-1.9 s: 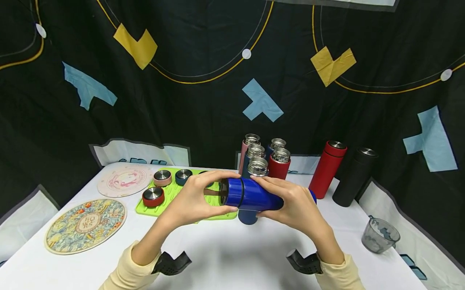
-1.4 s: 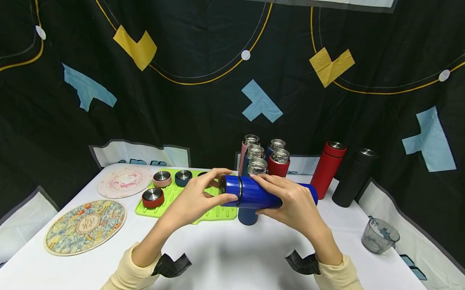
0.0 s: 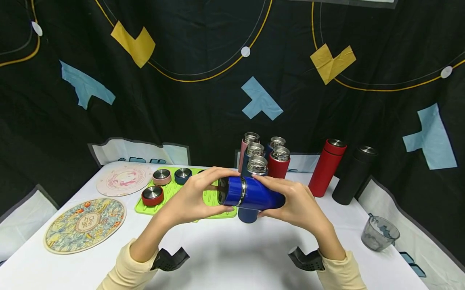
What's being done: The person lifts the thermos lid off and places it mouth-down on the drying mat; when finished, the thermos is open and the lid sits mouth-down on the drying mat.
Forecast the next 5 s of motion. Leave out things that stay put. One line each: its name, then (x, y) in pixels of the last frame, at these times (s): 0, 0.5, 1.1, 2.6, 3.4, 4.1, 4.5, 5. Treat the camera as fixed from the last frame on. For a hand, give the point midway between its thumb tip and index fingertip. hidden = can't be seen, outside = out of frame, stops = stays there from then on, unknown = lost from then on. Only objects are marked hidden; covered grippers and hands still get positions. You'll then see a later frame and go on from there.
glossy blue thermos body: (272, 196) (275, 192) (287, 191) (278, 196) (277, 198) (277, 193) stops
glossy blue thermos lid: (230, 191) (220, 183) (193, 184) (181, 197) (176, 197) stops
left hand: (230, 192) (219, 183) (193, 185) (180, 195) (175, 212) (170, 225) stops
right hand: (252, 196) (260, 191) (277, 191) (276, 185) (278, 188) (321, 168) (325, 164) (321, 163)

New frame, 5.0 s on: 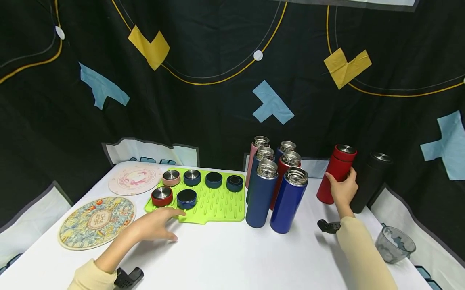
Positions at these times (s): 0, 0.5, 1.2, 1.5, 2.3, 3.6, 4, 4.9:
red thermos body: (335, 178) (340, 182) (325, 215) (288, 220) (280, 213) (288, 210) (288, 208) (292, 209)
red thermos lid with steel top: (345, 152) (354, 154) (328, 171) (272, 184) (241, 198) (249, 201) (251, 199) (249, 198)
left hand: (178, 226) (191, 220) (227, 195) (243, 190) (242, 203) (249, 202) (251, 200) (249, 197)
right hand: (332, 169) (338, 172) (320, 198) (278, 207) (257, 209) (268, 209) stops

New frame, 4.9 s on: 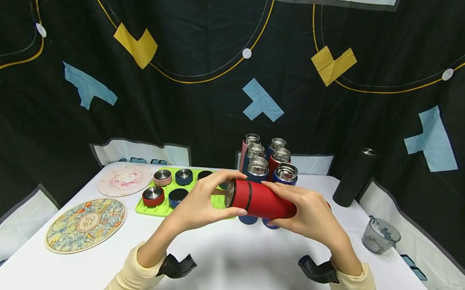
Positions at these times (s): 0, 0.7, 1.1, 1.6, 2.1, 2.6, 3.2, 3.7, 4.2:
red thermos body: (280, 204) (279, 204) (280, 202) (279, 203) (280, 201) (280, 201) (275, 200) (300, 205) (329, 194)
red thermos lid with steel top: (238, 194) (240, 196) (239, 192) (239, 196) (235, 188) (236, 190) (216, 181) (197, 186) (207, 196)
left hand: (239, 194) (239, 197) (237, 188) (238, 196) (234, 183) (238, 189) (217, 182) (199, 187) (205, 196)
right hand: (261, 204) (262, 202) (261, 201) (261, 202) (259, 199) (258, 200) (265, 202) (291, 205) (323, 187)

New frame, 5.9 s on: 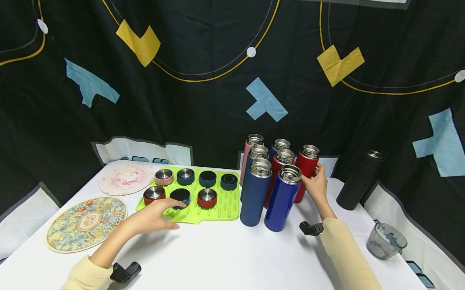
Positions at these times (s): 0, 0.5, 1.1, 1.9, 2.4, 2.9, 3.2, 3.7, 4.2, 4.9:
black thermos body: (358, 184) (358, 184) (360, 184) (359, 186) (353, 194) (325, 204) (289, 225) (270, 228) stops
black thermos lid with steel top: (373, 158) (373, 158) (375, 158) (373, 160) (366, 161) (331, 164) (278, 181) (237, 198) (227, 219) (223, 221)
left hand: (179, 215) (170, 221) (170, 223) (170, 220) (180, 214) (201, 201) (210, 195) (221, 199) (227, 220) (227, 218)
right hand: (300, 168) (319, 176) (365, 169) (358, 174) (353, 179) (319, 188) (278, 202) (249, 210) (242, 221) (243, 219)

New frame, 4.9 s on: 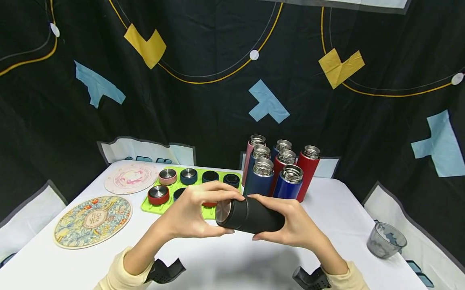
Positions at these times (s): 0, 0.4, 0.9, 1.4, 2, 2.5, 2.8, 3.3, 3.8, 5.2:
black thermos body: (272, 219) (276, 210) (275, 212) (281, 208) (281, 209) (279, 211) (282, 208) (280, 211) (286, 208) (330, 187)
black thermos lid with steel top: (231, 212) (231, 199) (233, 203) (232, 199) (234, 199) (235, 203) (233, 198) (235, 202) (226, 192) (234, 195)
left hand: (231, 215) (230, 197) (231, 205) (230, 197) (231, 196) (234, 205) (233, 198) (233, 204) (224, 191) (231, 197)
right hand: (246, 216) (246, 209) (248, 211) (249, 206) (251, 208) (251, 209) (252, 206) (252, 209) (265, 205) (328, 174)

